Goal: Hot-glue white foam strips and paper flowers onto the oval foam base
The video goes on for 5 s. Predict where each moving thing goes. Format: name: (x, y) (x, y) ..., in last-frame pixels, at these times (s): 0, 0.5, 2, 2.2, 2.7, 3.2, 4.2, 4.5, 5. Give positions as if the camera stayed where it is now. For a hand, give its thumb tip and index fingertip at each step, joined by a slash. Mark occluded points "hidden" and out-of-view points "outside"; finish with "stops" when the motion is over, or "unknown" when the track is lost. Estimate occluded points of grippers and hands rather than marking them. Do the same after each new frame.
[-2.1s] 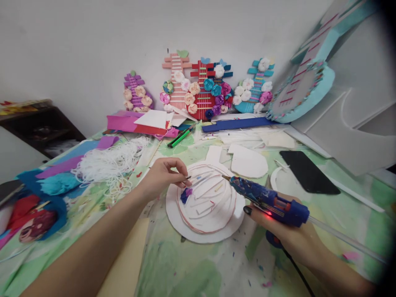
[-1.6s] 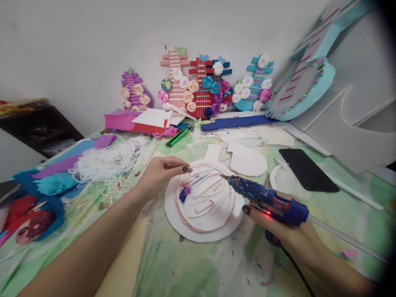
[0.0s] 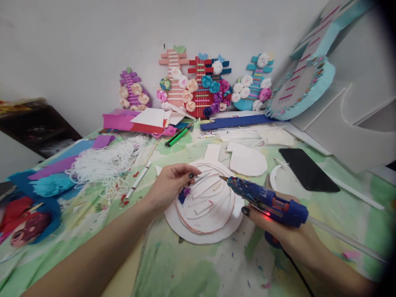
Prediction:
blue hot glue gun: (269, 202) hidden (271, 205) (271, 208) (269, 211) (270, 213) (268, 207) stops
left hand: (199, 175)/(200, 173) (195, 167)/(195, 171) (194, 173)/(196, 170) (201, 177)/(202, 172) (208, 188)/(207, 183) (208, 185)/(196, 183) (187, 187)/(188, 186) (187, 187)/(189, 188) (186, 188)/(193, 190)

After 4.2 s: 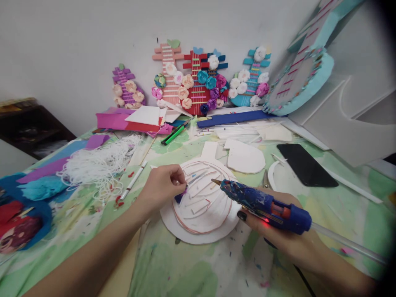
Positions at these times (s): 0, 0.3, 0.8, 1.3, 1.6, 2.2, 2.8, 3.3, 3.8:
left hand: (183, 186)/(184, 185) (183, 187)/(186, 187) (182, 187)/(190, 189) (188, 185)/(197, 186) (198, 188)/(202, 188) (186, 179)/(191, 180) (184, 183)/(193, 185) stops

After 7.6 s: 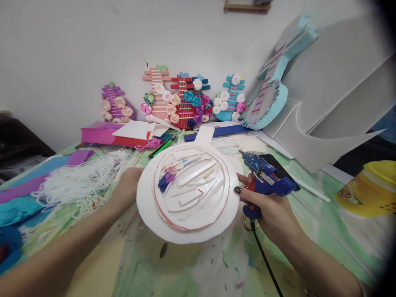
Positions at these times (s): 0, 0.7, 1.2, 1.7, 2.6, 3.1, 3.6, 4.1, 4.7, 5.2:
blue hot glue gun: (265, 175) (236, 188) (239, 188) (238, 202) (237, 202) (237, 202) (237, 202) (232, 210) (235, 200) (241, 195)
white oval foam base: (189, 190) (188, 217) stops
left hand: (158, 171)/(156, 172) (180, 194)/(183, 198) (184, 201)/(190, 203) (187, 191)/(179, 186) (187, 192)/(180, 191) (185, 191)/(180, 191) (186, 192)/(179, 191) (188, 192)/(179, 192) (185, 192)/(175, 191) (184, 206)/(186, 208)
right hand: (237, 186)/(240, 175) (224, 197)/(227, 193) (228, 195)/(233, 202) (223, 213)/(224, 204) (221, 210)/(225, 207) unknown

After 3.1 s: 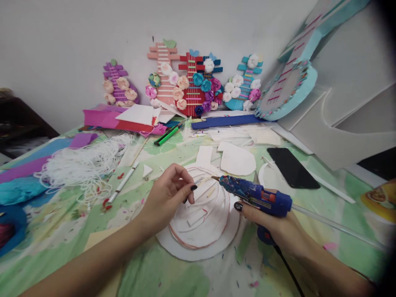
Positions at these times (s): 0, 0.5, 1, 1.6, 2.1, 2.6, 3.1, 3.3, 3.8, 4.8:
blue hot glue gun: (255, 199) (256, 199) (250, 207) (253, 196) (260, 192) stops
left hand: (195, 183)/(190, 183) (197, 183)/(189, 183) (199, 184)/(189, 183) (195, 184)/(184, 182) (192, 198)/(194, 201) (198, 202)/(200, 208) (193, 194)/(198, 196) (192, 191)/(198, 196) (189, 192)/(208, 190) (186, 186)/(204, 186)

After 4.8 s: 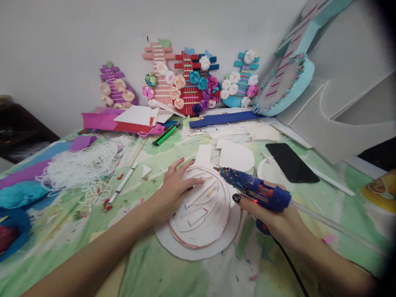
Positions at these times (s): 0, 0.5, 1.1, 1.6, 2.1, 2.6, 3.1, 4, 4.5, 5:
blue hot glue gun: (256, 189) (253, 191) (253, 191) (250, 191) (251, 192) (250, 192) (249, 200) hidden hidden hidden
small white foam strip: hidden hidden hidden hidden hidden hidden (173, 178) (193, 191) stops
left hand: (185, 184)/(203, 184) (188, 189)/(193, 192) (154, 164)/(164, 163) (156, 168)/(166, 168) (140, 187)/(144, 189) (137, 203)/(141, 203) (170, 181)/(166, 178) (195, 194)/(186, 187) stops
right hand: (238, 197)/(246, 203) (237, 199)/(245, 205) (234, 199)/(237, 199) (233, 200)/(239, 205) (234, 201)/(241, 205) (232, 201)/(240, 207) (232, 209)/(237, 212) unknown

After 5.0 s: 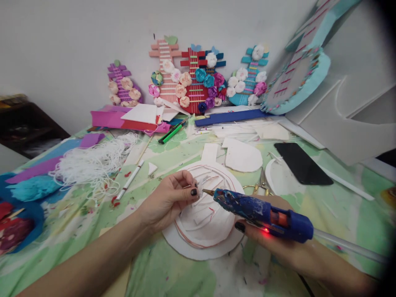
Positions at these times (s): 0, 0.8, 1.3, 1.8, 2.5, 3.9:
left hand: (201, 191)/(191, 186) (200, 189)/(196, 188) (199, 189)/(205, 191) (200, 189)/(206, 192) (195, 187)/(202, 189) (196, 189)/(203, 188)

